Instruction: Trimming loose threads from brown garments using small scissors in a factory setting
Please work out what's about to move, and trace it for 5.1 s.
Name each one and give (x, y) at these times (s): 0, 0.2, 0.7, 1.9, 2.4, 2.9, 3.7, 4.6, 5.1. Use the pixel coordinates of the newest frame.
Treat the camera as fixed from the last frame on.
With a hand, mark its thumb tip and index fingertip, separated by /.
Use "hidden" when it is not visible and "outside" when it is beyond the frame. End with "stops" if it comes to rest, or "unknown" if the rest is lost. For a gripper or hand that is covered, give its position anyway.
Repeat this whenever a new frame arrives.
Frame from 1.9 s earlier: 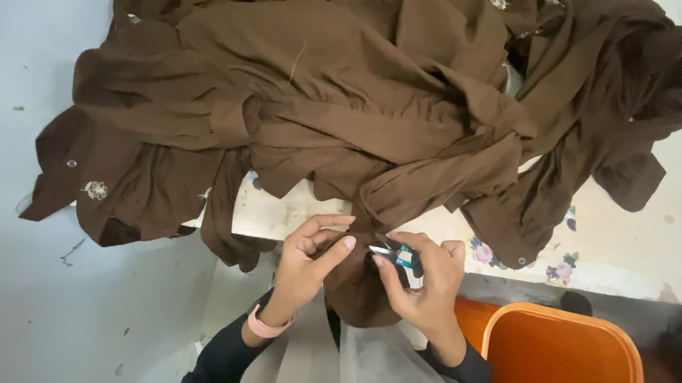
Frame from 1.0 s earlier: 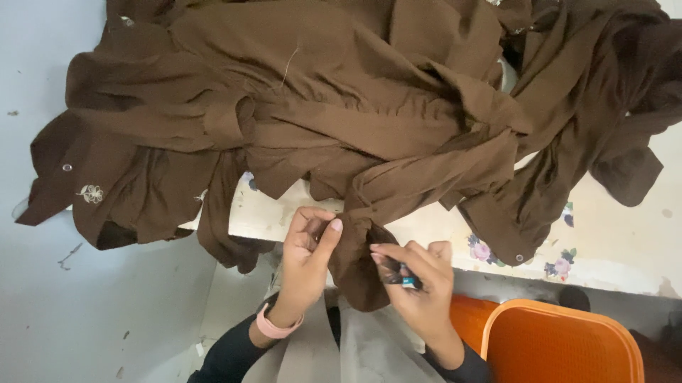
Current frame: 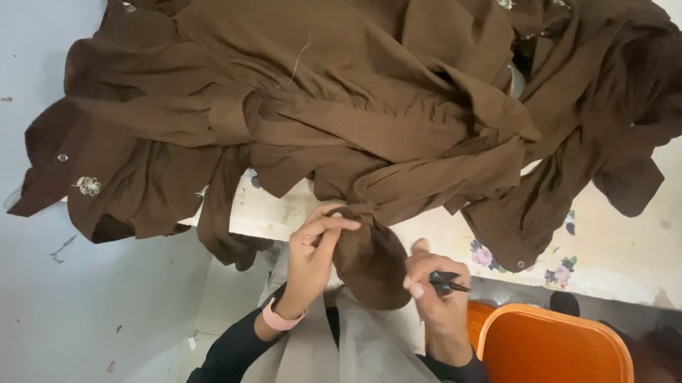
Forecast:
teal and black thread snips: (445, 283) (431, 274) (393, 248) (407, 257) (385, 271) (393, 253) (411, 243) (411, 236) (412, 265)
left hand: (340, 224)/(356, 226) (350, 239)/(357, 207) (359, 244)/(363, 207) (350, 239)/(330, 183) (357, 250)/(344, 192) (353, 243)/(335, 182) (351, 248)/(336, 193) (374, 264)/(387, 250) (369, 261)/(384, 257)
right hand: (410, 283)/(406, 286) (397, 261)/(394, 258) (380, 248)/(386, 241) (386, 235)/(389, 226) (386, 263)/(367, 256) (375, 255)/(386, 241) (372, 238)/(408, 204) (382, 233)/(392, 218) (412, 267)/(384, 242)

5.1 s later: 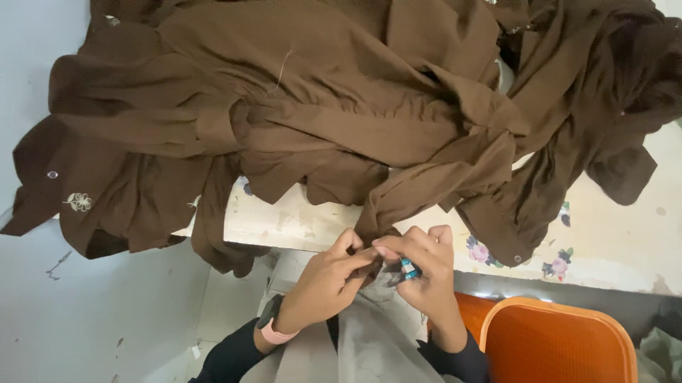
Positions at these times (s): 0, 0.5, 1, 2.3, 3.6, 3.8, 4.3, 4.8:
teal and black thread snips: (407, 268) (401, 239) (389, 243) (424, 289) (403, 253) (463, 248) (462, 266) (413, 283)
left hand: (365, 266)/(379, 262) (366, 255)/(385, 248) (354, 262)/(373, 236) (335, 266)/(366, 244) (349, 253)/(381, 250) (326, 261)/(366, 248) (335, 267)/(369, 254) (355, 260)/(373, 267)
right hand: (408, 270)/(378, 246) (407, 236)/(405, 235) (403, 244)/(400, 242) (392, 275)/(392, 272) (374, 254)/(375, 241) (426, 245)/(426, 250) (434, 249)/(429, 256) (371, 271)/(376, 253)

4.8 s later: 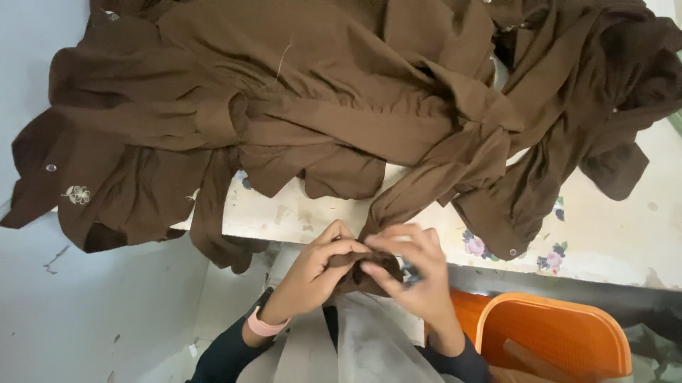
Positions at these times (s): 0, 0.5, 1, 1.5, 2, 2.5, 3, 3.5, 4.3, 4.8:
teal and black thread snips: (410, 272) (455, 253) (439, 279) (408, 294) (451, 236) (377, 316) (387, 302) (391, 252) (370, 287) (356, 310)
left hand: (353, 250)/(371, 257) (341, 243)/(354, 257) (332, 248)/(332, 256) (345, 254)/(345, 264) (339, 250)/(338, 270) (328, 229)/(313, 230) (312, 210)/(299, 213) (273, 244)/(267, 224) (334, 254)/(340, 262) (344, 268)/(346, 264)
right hand: (369, 262)/(374, 243) (416, 246)/(417, 239) (399, 274)/(399, 278) (382, 270)/(372, 278) (418, 223)/(411, 237) (338, 287)/(367, 264) (350, 293)/(375, 281) (353, 240)/(367, 233) (341, 275)/(342, 282) (364, 276)/(363, 278)

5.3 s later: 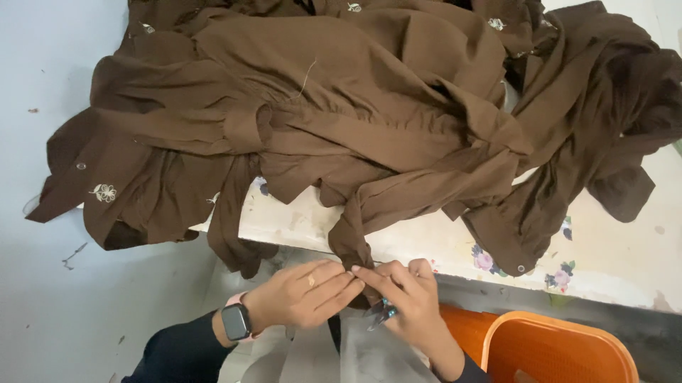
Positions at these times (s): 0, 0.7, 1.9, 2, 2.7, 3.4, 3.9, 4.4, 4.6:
teal and black thread snips: (384, 314) hidden hidden hidden (407, 221) (427, 234) (351, 201) (332, 210) (335, 211)
brown embroidered dress: (368, 122) (389, 114) (382, 64) (371, 108) (386, 117) (370, 118) (367, 126) (360, 126) (362, 128)
left hand: (351, 289)/(358, 282) (285, 186)/(284, 173) unknown

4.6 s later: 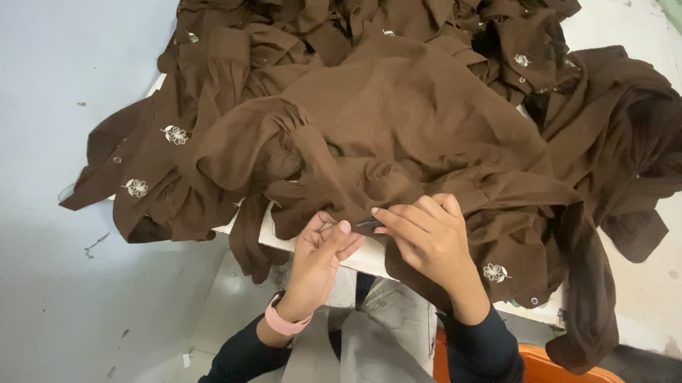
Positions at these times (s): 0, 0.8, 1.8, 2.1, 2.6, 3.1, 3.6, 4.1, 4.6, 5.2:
teal and black thread snips: (369, 223) (422, 258) (393, 225) (400, 224) (420, 231) (427, 250) (420, 252) (415, 253) (415, 254) (454, 232)
brown embroidered dress: (394, 147) (396, 138) (399, 141) (396, 139) (399, 143) (403, 139) (402, 138) (397, 141) (399, 142) (405, 135)
left hand: (344, 225)/(340, 223) (345, 215)/(315, 202) (364, 227)/(341, 185) (358, 226)/(334, 183) (368, 225)/(354, 191) (389, 232)/(366, 189) (391, 239)/(367, 193) (390, 242)/(366, 198) (388, 247)/(366, 201) (368, 164)/(364, 154)
right hand: (380, 221)/(373, 211) (396, 235)/(395, 229) (399, 227)/(400, 216) (409, 224)/(411, 215) (395, 222)/(397, 222) (412, 250)/(422, 237) (409, 249)/(416, 240) (408, 250)/(415, 244) (408, 252)/(413, 247) (459, 232)/(453, 222)

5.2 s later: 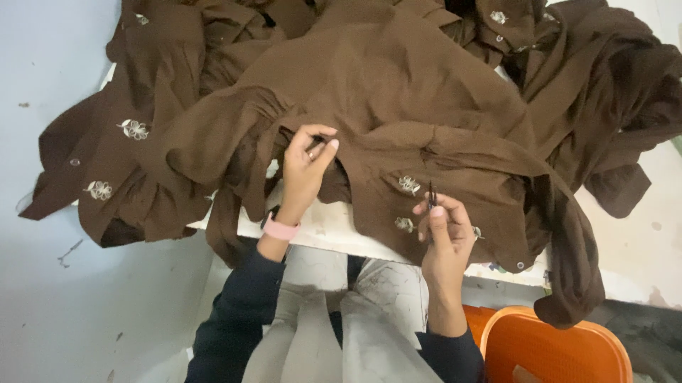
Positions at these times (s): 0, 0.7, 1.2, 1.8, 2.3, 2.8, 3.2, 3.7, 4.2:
teal and black thread snips: (432, 207) (420, 226) (391, 249) (409, 239) (405, 236) (413, 264) (414, 271) (422, 270) (416, 266)
left hand: (338, 146)/(333, 135) (367, 208)/(351, 196) (373, 221)/(363, 194) (372, 223)/(370, 222) (377, 239)/(378, 213) (373, 243)/(369, 188) (379, 246)/(373, 188) (383, 246)/(367, 181) (383, 244)/(365, 181)
right hand: (435, 208)/(429, 197) (405, 222)/(412, 211) (381, 227)/(380, 226) (403, 237)/(410, 228) (398, 233)/(401, 226) (407, 266)/(412, 259) (404, 274)/(406, 264) (408, 267)/(409, 260) (406, 265)/(408, 258)

